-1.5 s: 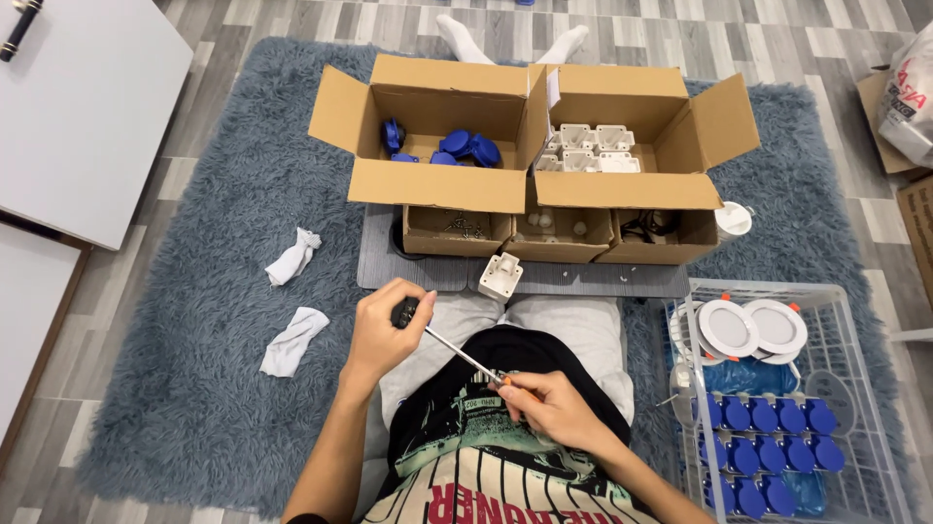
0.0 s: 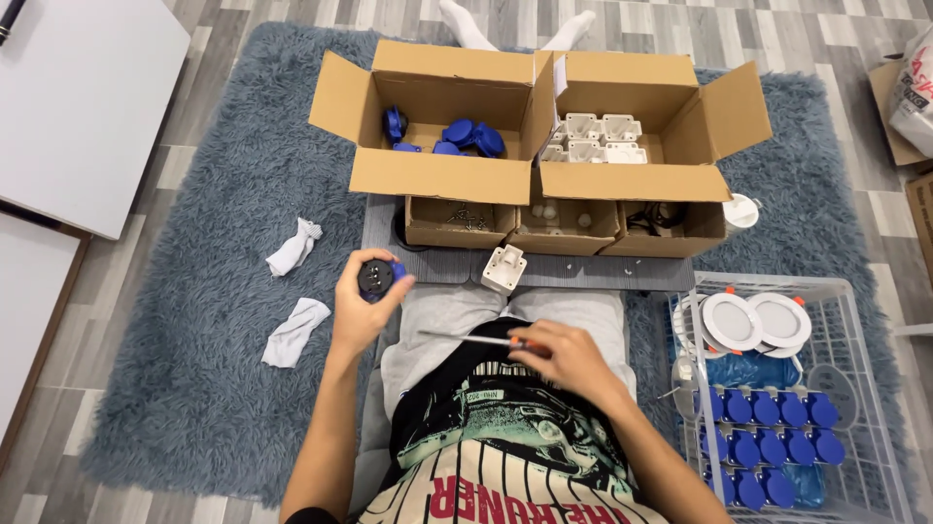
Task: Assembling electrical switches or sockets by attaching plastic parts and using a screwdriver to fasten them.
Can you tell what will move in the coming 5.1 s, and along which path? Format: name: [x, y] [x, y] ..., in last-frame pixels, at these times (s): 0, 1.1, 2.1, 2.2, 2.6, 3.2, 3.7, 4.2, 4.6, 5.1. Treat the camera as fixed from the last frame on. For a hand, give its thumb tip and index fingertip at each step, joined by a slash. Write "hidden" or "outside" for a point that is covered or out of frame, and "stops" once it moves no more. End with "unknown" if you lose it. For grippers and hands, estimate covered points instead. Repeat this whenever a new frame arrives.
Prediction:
orange-handled screwdriver: [499, 342] [547, 319] stops
blue socket cap with black insert: [379, 278] [494, 340] [492, 321] [489, 315] [494, 331] [491, 321] [491, 326] [488, 324] [482, 241] [485, 130]
left hand: [412, 280]/[394, 263] [480, 301]/[511, 321] [496, 331]/[500, 300] [499, 336]/[495, 300] [506, 356]/[508, 311] [492, 329]/[501, 307] [499, 355]/[500, 309] [491, 330]/[499, 317] [496, 265]/[491, 224] [484, 195]/[486, 186]
right hand: [516, 355]/[512, 337] [489, 365]/[499, 315] [488, 347]/[508, 305] [493, 344]/[508, 305] [510, 334]/[509, 310] [499, 343]/[502, 313] [512, 332]/[504, 307] [523, 331]/[506, 313] [498, 352]/[484, 354] [501, 352]/[493, 347]

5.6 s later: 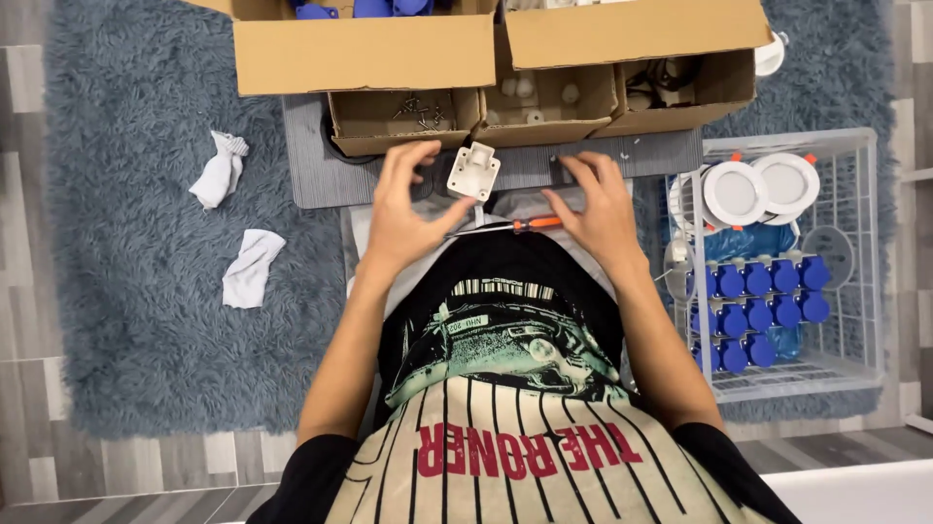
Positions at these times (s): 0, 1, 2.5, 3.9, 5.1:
white square socket housing: [472, 172] [491, 176] [498, 174] [484, 186] [485, 185]
left hand: [474, 195]/[440, 143] [501, 210]/[462, 163] [498, 206]/[482, 153] [495, 216]/[482, 161] [495, 218]/[481, 166]
right hand: [548, 191]/[560, 160] [528, 183]/[530, 175] [529, 168]/[527, 157] [488, 168]/[476, 170] [491, 172]/[478, 171]

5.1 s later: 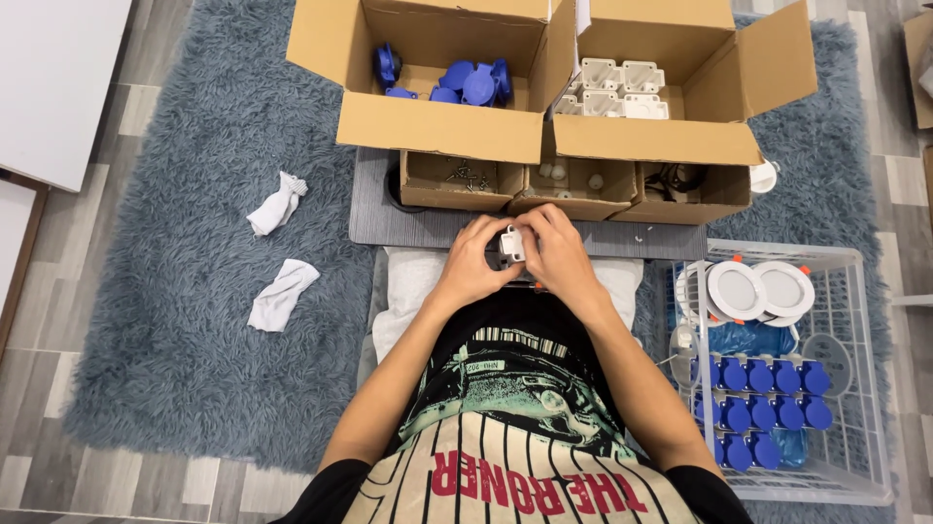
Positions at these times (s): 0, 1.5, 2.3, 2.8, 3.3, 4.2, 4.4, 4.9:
right hand: [526, 228]/[515, 226] [543, 245]/[536, 247] [543, 245]/[534, 245] stops

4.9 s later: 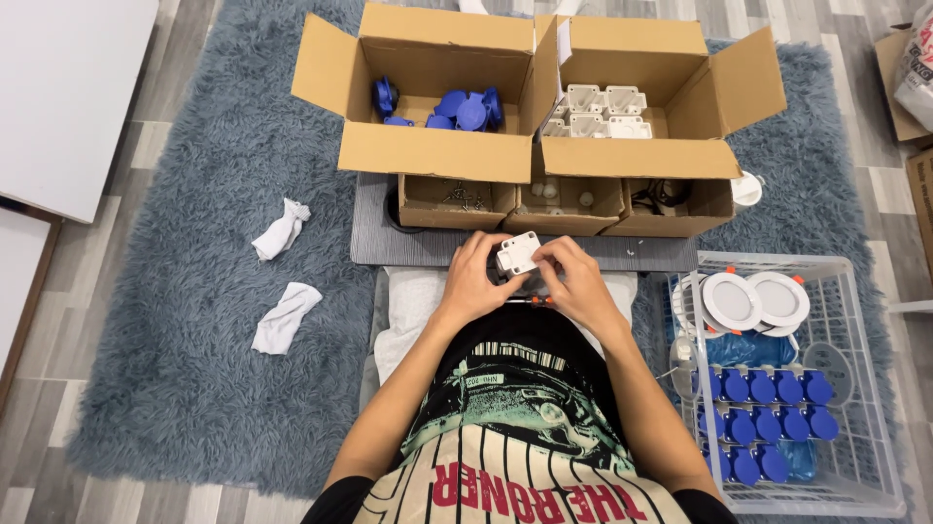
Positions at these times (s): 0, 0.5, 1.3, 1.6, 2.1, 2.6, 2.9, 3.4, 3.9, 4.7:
white square socket housing: [519, 253] [519, 252] [508, 268] [524, 278] [521, 275] [516, 269] [515, 279] [543, 254] [681, 88] [663, 94]
left hand: [524, 277]/[510, 239] [525, 276]/[510, 238] [502, 265]/[510, 243] [525, 301]/[531, 272] [506, 281]/[511, 243] [510, 290]/[506, 235] [512, 292]/[516, 253] [519, 303]/[507, 239] [516, 291]/[516, 267] [515, 292]/[515, 271]
right hand: [541, 261]/[535, 260] [543, 262]/[535, 260] [552, 259]/[546, 254] [551, 275]/[535, 252] [528, 306]/[534, 261] [529, 296]/[532, 250] [525, 310]/[528, 257] [548, 282]/[560, 223] [681, 110]/[693, 55] [680, 110]/[697, 75]

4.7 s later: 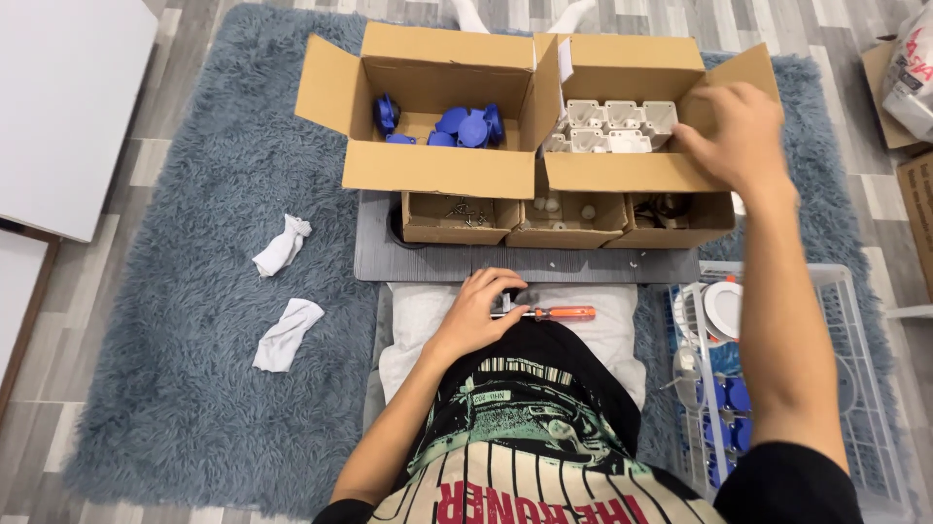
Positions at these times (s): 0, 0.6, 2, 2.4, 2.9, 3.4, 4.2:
white socket with blue cap: [796, 484] [796, 484] [571, 313] [533, 263] [531, 265] [534, 267] [531, 274]
left hand: [522, 309]/[522, 288] [530, 332]/[534, 307] [533, 311]/[541, 288] [523, 299]/[517, 256] [526, 286]/[522, 251] [508, 268]/[519, 252] [526, 264]/[501, 263]
right hand: [683, 128]/[699, 94] [770, 468]/[785, 457] [583, 337]/[566, 298] [551, 287]/[551, 256] [580, 284]/[582, 268] [566, 276]/[566, 260] [507, 288]/[524, 248]

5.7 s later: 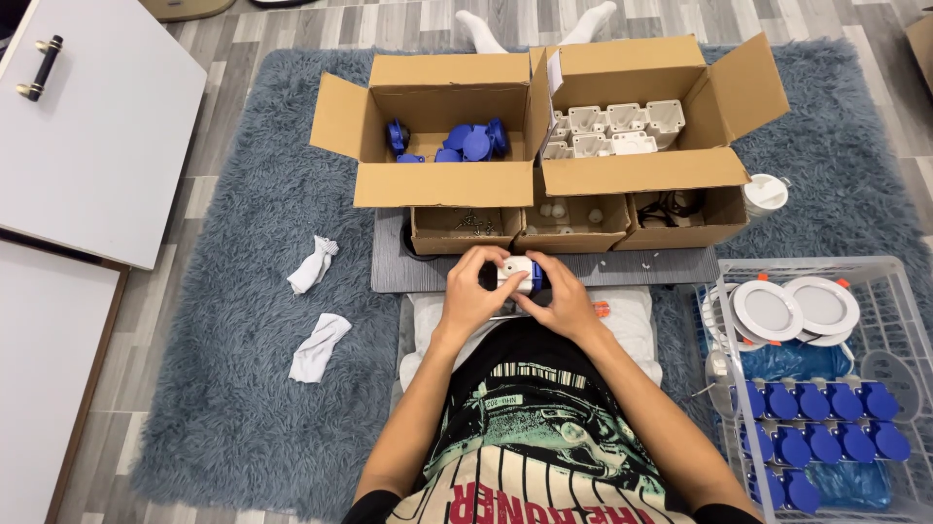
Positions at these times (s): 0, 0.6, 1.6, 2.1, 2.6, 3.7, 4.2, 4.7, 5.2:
orange-handled screwdriver: [595, 310] [595, 310] [595, 310] [545, 314] [551, 322] [613, 301] [611, 305] stops
left hand: [523, 275]/[503, 269] [520, 271]/[510, 260] [555, 256]/[552, 249] [530, 289]/[529, 270] [528, 289]/[528, 268] [528, 289]/[526, 267] [528, 290]/[526, 267] [519, 295]/[526, 268] [517, 293]/[523, 267]
right hand: [514, 294]/[527, 253] [515, 294]/[528, 253] [517, 297]/[532, 258] [556, 320]/[563, 301] [571, 330]/[569, 313] [660, 301]/[653, 294] [658, 300]/[645, 302] [656, 292]/[638, 287] [648, 293]/[633, 288]

